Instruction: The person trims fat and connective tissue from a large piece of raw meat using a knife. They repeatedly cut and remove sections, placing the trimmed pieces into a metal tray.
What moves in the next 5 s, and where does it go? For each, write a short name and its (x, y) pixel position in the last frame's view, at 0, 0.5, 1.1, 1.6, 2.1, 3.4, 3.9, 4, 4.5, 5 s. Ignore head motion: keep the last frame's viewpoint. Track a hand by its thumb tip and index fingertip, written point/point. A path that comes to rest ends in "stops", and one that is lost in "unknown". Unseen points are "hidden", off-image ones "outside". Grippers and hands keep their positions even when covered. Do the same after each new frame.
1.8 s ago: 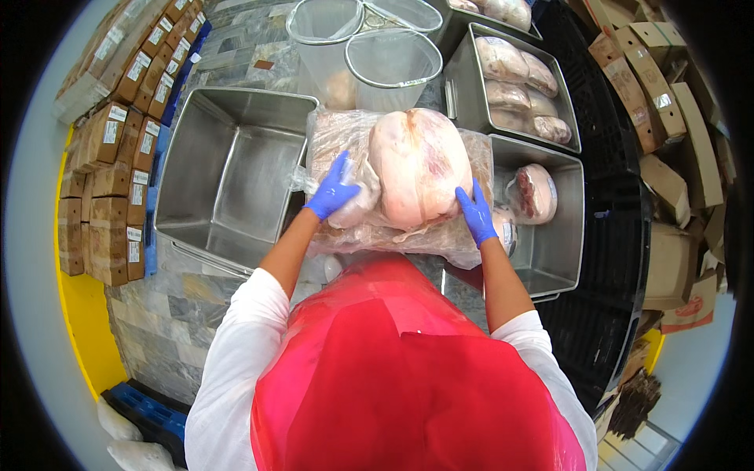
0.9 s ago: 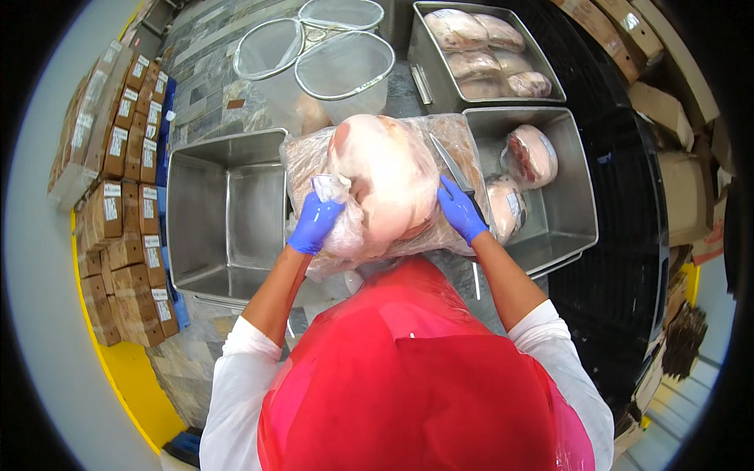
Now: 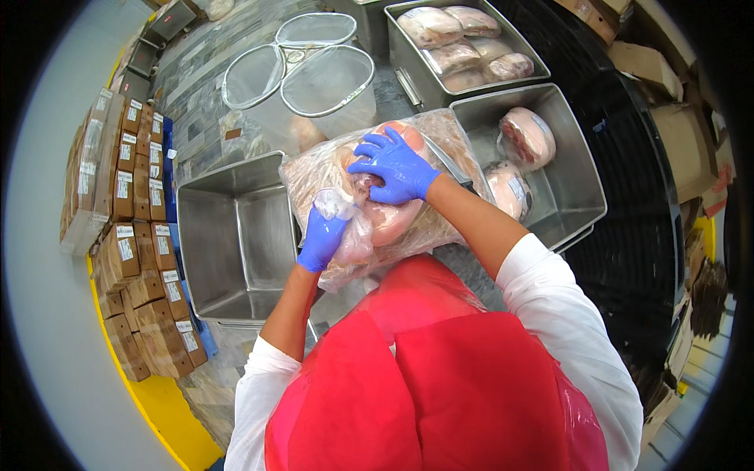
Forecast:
large piece of raw pork: (384, 186) (379, 190) (413, 193) (399, 198) (401, 195) (396, 191) (401, 191) stops
long black-handled knife: (450, 165) (450, 165) (450, 165) (450, 165) (450, 165) (450, 165) (450, 165) (471, 179) (454, 191) (386, 210)
crumpled plastic wrapper with label: (341, 217) (335, 229) (393, 215) (379, 227) (372, 225) (346, 178) (350, 174) (349, 170) (356, 163) (359, 161)
left hand: (349, 209)/(347, 197) (343, 224)/(342, 214) (399, 221)/(394, 205) (386, 237)/(377, 213) (380, 233)/(363, 194) (345, 182)/(342, 174) (350, 178)/(343, 163) (349, 178)/(342, 163) (354, 167)/(352, 154) (359, 165)/(357, 150)
right hand: (371, 190)/(350, 170) (380, 192)/(362, 173) (447, 219)/(432, 193) (407, 177)/(410, 162) (401, 149)/(399, 147) (406, 195)/(399, 182) (468, 186)/(475, 180) (467, 203)/(476, 194) (511, 232)/(518, 215) (507, 225)/(494, 203)

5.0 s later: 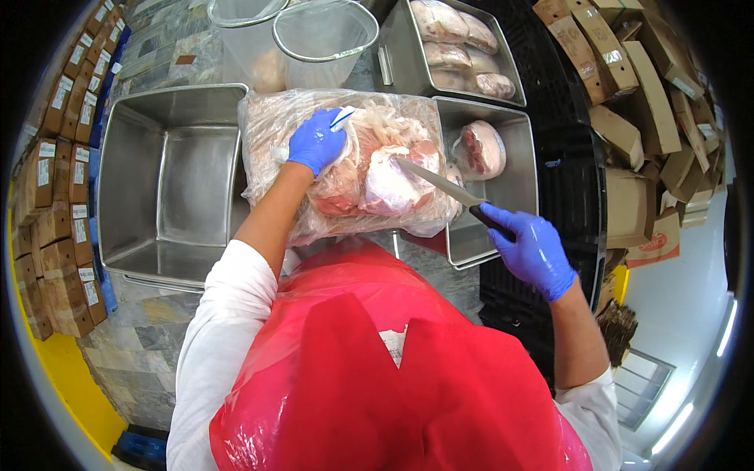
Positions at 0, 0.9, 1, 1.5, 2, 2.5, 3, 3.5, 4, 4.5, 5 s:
long black-handled knife: (454, 192) (431, 207) (430, 206) (467, 204) (468, 155) (440, 200) (473, 215) (487, 166) (460, 195) (444, 205) (471, 197)
right hand: (494, 231)/(486, 209) (443, 251)/(446, 227) (439, 249)/(443, 228) (492, 246)/(490, 222) (504, 186)/(494, 172) (451, 247)/(453, 223) (487, 265)/(489, 238) (519, 202)/(508, 183) (481, 242)/(477, 217) (449, 255)/(455, 233) (497, 243)/(493, 220)

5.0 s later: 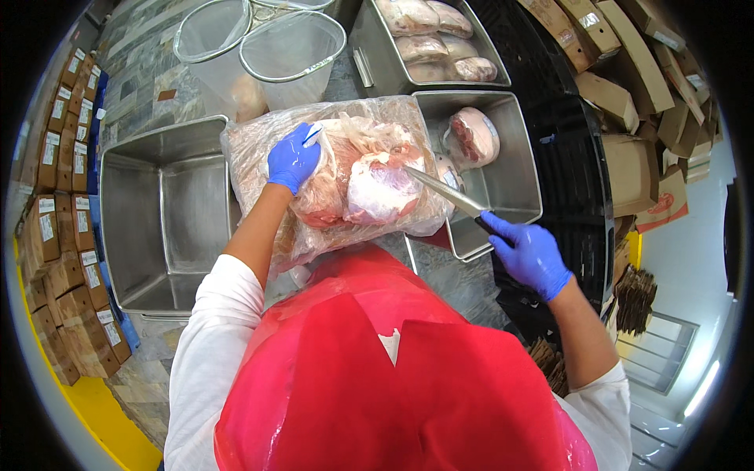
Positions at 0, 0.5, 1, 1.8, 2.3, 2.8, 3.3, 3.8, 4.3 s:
long black-handled knife: (456, 198) (449, 170) (428, 203) (438, 199) (426, 204) (411, 207) (440, 199) (430, 191) (417, 199)
right hand: (493, 238)/(486, 215) (490, 194)/(476, 176) (445, 243)/(445, 220) (480, 236)/(467, 213) (456, 243)/(449, 217) (432, 246)/(431, 226) (473, 244)/(468, 215) (459, 228)/(451, 204) (431, 237)/(433, 216)

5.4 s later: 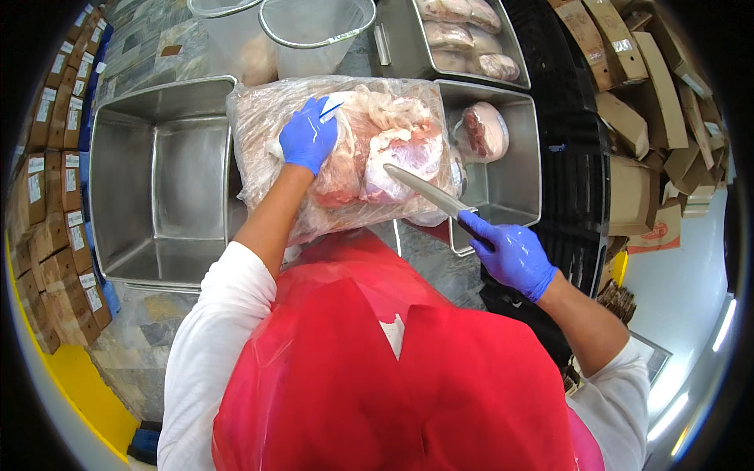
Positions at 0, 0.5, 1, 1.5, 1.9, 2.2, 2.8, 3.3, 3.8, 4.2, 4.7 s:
long black-handled knife: (439, 198) (416, 205) (457, 226) (443, 205) (442, 203) (426, 200) (439, 224) (460, 188) (435, 196) (413, 198) (421, 202)
right hand: (475, 244)/(464, 216) (430, 245)/(432, 225) (488, 280)/(487, 250) (490, 250)/(471, 220) (475, 245)/(466, 221) (451, 235)/(448, 214) (465, 268)/(467, 243) (502, 227)/(489, 201) (461, 241)/(457, 214) (423, 235)/(428, 215) (434, 244)/(440, 221)

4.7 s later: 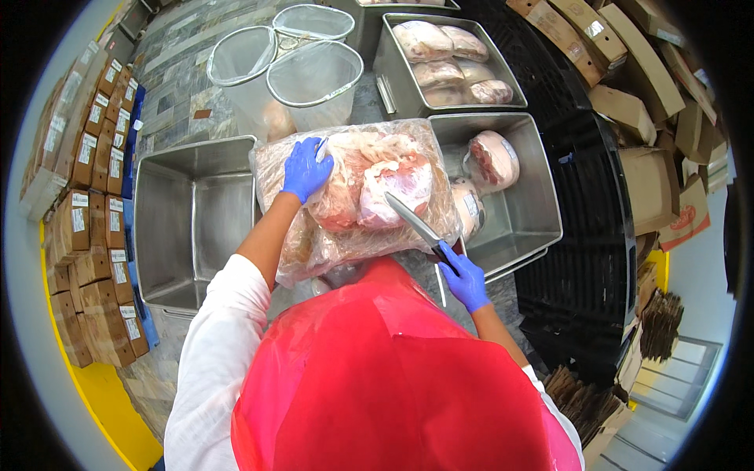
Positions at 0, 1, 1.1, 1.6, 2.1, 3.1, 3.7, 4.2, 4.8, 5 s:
long black-handled knife: (422, 228) (450, 236) (451, 235) (453, 198) (439, 183) (433, 242) (436, 244) (434, 243) (431, 245) (453, 212)
crumpled plastic wrapper with label: (320, 152) (362, 144) (361, 142) (364, 144) (360, 143) (364, 157) (366, 127) (390, 130) (373, 112) (363, 122)
left hand: (329, 156)/(321, 141) (373, 151)/(365, 154) (372, 150)/(364, 153) (377, 155)/(361, 140) (370, 150)/(352, 135) (377, 163)/(367, 147) (380, 132)/(377, 133) (390, 139)/(384, 126) (384, 119)/(369, 126) (378, 124)/(359, 133)
right hand: (440, 266)/(442, 243) (466, 283)/(472, 259) (469, 283)/(474, 259) (486, 236)/(481, 213) (473, 213)/(465, 193) (442, 288)/(450, 266) (448, 292)/(456, 269) (445, 288)/(452, 266) (447, 287)/(452, 266) (470, 257)/(473, 235)

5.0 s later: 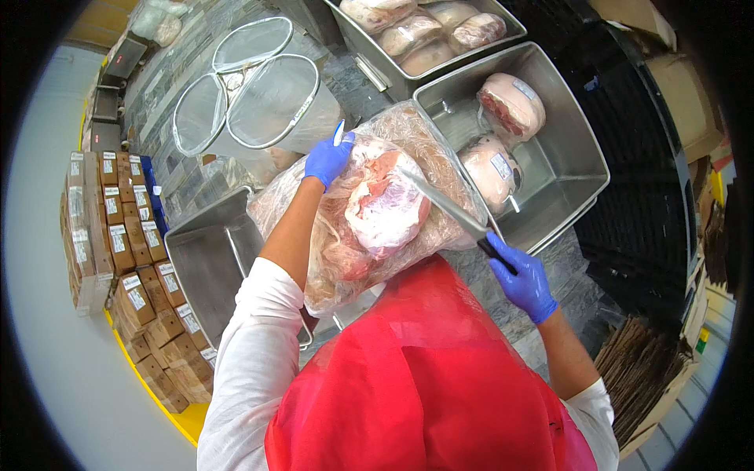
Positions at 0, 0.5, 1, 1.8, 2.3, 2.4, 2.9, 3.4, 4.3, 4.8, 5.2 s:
large piece of raw pork: (372, 207) (383, 205) (382, 211) (377, 207) (369, 212) (370, 213) (380, 210) (369, 213) (359, 218) (358, 214) (369, 208)
long black-handled knife: (462, 217) (438, 174) (424, 200) (439, 217) (470, 216) (468, 212) (463, 173) (438, 219) (444, 232) (430, 187) (429, 183)
crumpled plastic wrapper with label: (338, 135) (353, 135) (337, 144) (377, 135) (316, 123) (314, 139) (336, 166) (323, 173) (309, 171) (307, 171) (306, 179)
left hand: (352, 133)/(341, 146) (361, 132)/(354, 147) (344, 141)/(342, 157) (382, 142)/(378, 140) (328, 125)/(326, 132) (325, 137)/(322, 144) (344, 162)/(337, 162) (334, 168)/(327, 168) (322, 169)/(315, 170) stops
right hand: (490, 266)/(489, 239) (478, 194)/(477, 185) (439, 242)/(444, 215) (462, 265)/(464, 241) (495, 265)/(493, 239) (502, 252)/(499, 226) (501, 196)/(490, 186) (460, 262)/(460, 237) (478, 272)/(471, 248) (450, 228)/(450, 207) (405, 177)/(390, 164)

